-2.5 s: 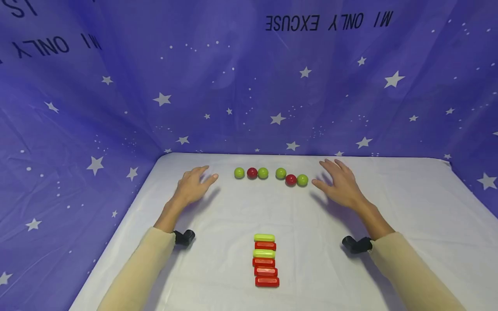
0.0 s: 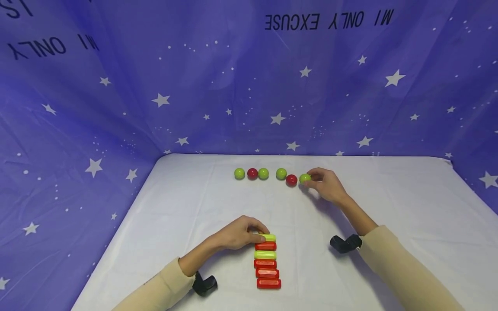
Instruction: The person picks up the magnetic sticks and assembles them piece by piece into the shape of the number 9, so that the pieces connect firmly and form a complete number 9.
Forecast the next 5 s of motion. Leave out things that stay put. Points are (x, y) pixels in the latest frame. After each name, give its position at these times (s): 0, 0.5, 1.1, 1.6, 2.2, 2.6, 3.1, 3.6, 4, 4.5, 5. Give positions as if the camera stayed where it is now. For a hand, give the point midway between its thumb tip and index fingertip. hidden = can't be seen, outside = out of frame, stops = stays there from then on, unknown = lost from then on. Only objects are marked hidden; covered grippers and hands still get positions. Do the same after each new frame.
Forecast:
green magnetic ball: (305, 180) (294, 202) (294, 211) stops
yellow-green magnetic stick: (266, 238) (266, 238) (266, 238) (269, 223) (279, 212) stops
left hand: (266, 239) (266, 239) (265, 239) (267, 224) (277, 212) (277, 209) (276, 210) (276, 211) (276, 211) (275, 209) (246, 175)
right hand: (305, 180) (294, 203) (292, 212) stops

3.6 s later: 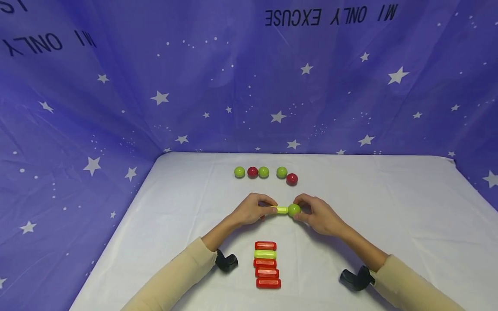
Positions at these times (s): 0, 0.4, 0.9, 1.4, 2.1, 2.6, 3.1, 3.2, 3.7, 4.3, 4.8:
green magnetic ball: (239, 172) (239, 172) (239, 172) (239, 172) (240, 172) (240, 174) (238, 174) (238, 176) (247, 189) (260, 206) (263, 208)
left hand: (277, 210) (276, 211) (275, 208) (246, 174) (240, 169) (241, 171) (239, 173) (239, 174) (247, 187) (261, 206) (263, 209)

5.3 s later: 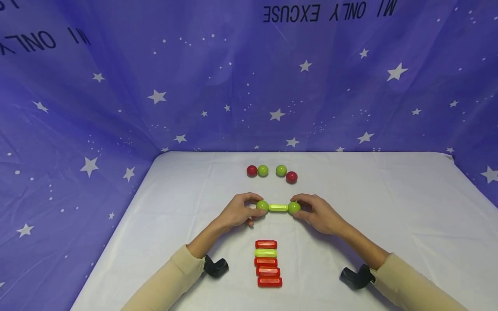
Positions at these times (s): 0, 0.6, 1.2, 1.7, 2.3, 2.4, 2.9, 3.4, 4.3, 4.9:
red magnetic stick: (266, 244) (266, 244) (266, 244) (267, 244) (256, 230) (254, 230) (254, 228) (259, 228) (260, 221) (261, 221)
left hand: (263, 209) (263, 208) (261, 211) (271, 241) (260, 231) (257, 229) (258, 230) (260, 223) (260, 217) (260, 217)

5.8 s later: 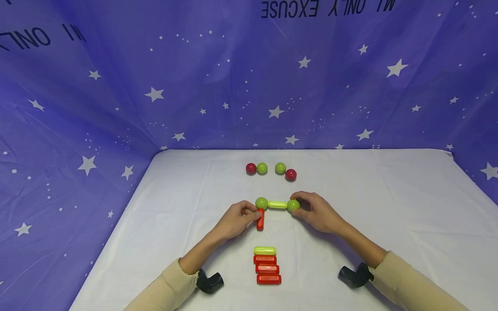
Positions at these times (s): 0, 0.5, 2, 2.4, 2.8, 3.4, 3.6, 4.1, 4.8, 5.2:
red magnetic ball: (251, 168) (251, 168) (251, 168) (249, 170) (250, 170) (247, 181) (249, 190) (252, 210) (258, 227) (258, 233)
left hand: (258, 215) (254, 210) (252, 167) (250, 168) (250, 169) (248, 179) (250, 190) (254, 211) (260, 229) (261, 232)

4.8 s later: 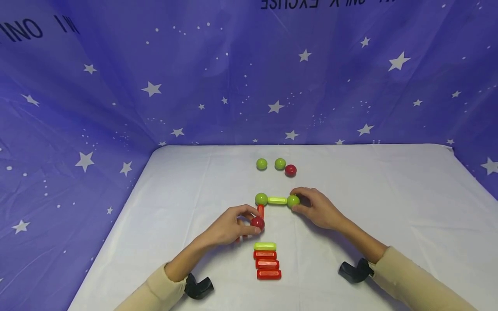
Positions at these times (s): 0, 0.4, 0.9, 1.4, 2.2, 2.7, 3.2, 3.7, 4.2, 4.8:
left hand: (260, 226) (261, 229) (262, 232) (266, 234) (265, 231) stops

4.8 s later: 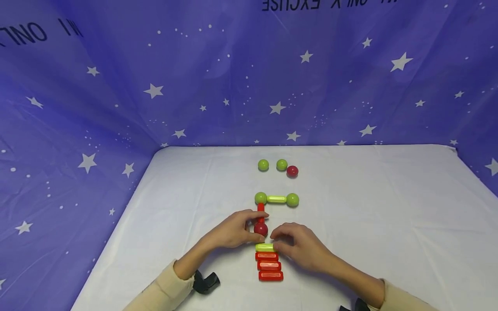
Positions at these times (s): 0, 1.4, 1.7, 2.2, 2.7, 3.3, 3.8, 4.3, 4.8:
yellow-green magnetic stick: (266, 247) (277, 247) (277, 247) (278, 244) (279, 236) (278, 233) stops
right hand: (271, 244) (280, 248) (279, 249) (280, 247) (281, 240) (280, 237) unknown

